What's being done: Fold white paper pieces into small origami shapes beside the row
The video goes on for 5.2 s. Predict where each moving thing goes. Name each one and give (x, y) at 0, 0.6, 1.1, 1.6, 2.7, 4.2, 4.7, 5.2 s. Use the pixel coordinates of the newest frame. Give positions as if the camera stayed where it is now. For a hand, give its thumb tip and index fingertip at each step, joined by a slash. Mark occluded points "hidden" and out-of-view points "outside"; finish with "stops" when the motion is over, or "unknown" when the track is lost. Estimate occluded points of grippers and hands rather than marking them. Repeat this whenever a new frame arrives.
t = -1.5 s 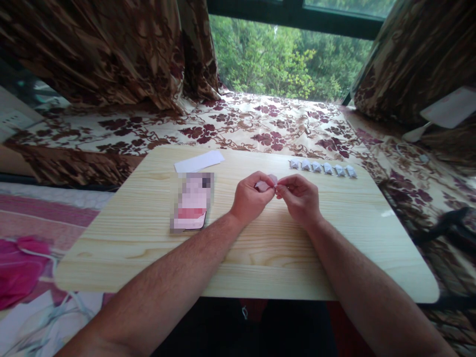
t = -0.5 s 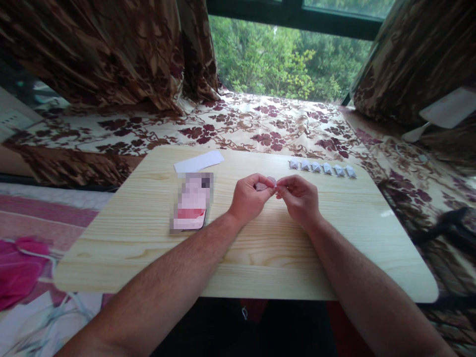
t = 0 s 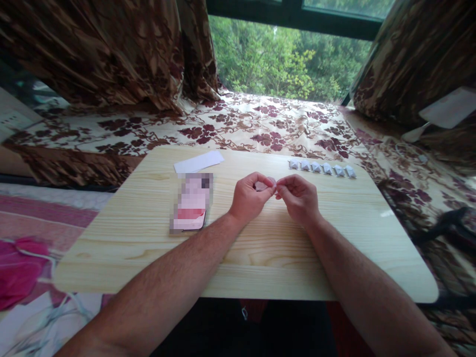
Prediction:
left hand: (277, 187)/(272, 188) (277, 187)/(270, 188) (277, 187)/(267, 174) (276, 188)/(267, 174) (278, 189)/(268, 176) (275, 191)/(268, 180) (274, 191)/(268, 179) (274, 189)/(266, 177)

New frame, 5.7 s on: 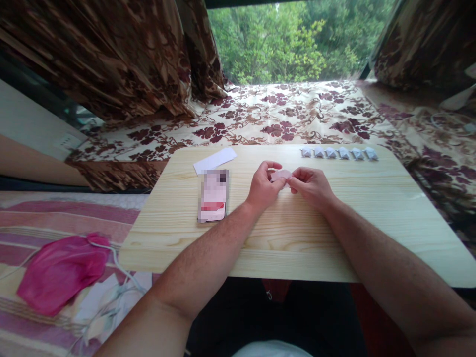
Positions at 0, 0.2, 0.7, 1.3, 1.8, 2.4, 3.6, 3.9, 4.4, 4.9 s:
right hand: (286, 179)/(291, 184) (286, 179)/(291, 184) (287, 180)/(292, 185) (290, 175)/(292, 174) (288, 181)/(290, 177) (288, 177)/(290, 179) (291, 181)/(284, 182) (291, 181)/(284, 184) (292, 177)/(290, 175) (286, 177)/(289, 182)

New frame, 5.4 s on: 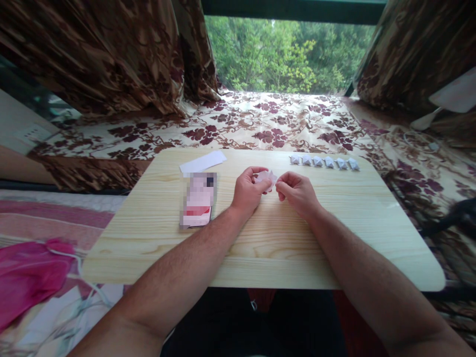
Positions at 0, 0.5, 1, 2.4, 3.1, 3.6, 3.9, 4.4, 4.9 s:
left hand: (274, 181)/(267, 171) (275, 182)/(270, 172) (274, 182)/(266, 171) (275, 181)/(268, 173) (277, 183)/(271, 173) (278, 184)/(274, 184) (276, 185)/(273, 188) stops

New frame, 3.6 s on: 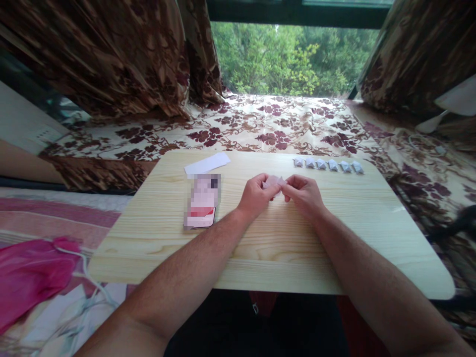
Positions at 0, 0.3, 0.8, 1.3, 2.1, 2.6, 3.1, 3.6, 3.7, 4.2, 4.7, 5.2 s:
right hand: (280, 187)/(285, 191) (280, 188)/(285, 192) (280, 190)/(284, 193) (280, 190)/(285, 194) (281, 189)/(285, 193) (281, 188)/(286, 193) (278, 188)/(285, 192) (278, 188)/(283, 192) (279, 189)/(284, 192) (283, 186)/(287, 189) (284, 183)/(287, 184) (288, 179)/(290, 181)

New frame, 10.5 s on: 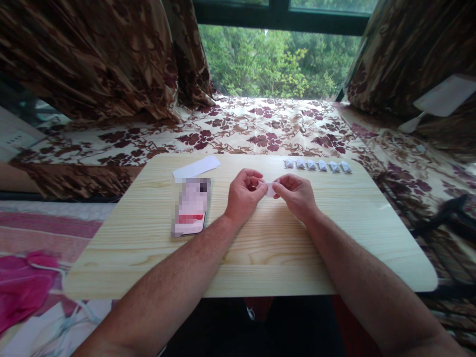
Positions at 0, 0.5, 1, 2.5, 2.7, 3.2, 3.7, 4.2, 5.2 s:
left hand: (270, 186)/(261, 177) (270, 186)/(261, 177) (272, 186)/(264, 179) (269, 186)/(264, 178) (271, 186)/(264, 179) (271, 188)/(265, 179) (271, 189)/(266, 180) (271, 186)/(268, 188) (269, 188)/(266, 191)

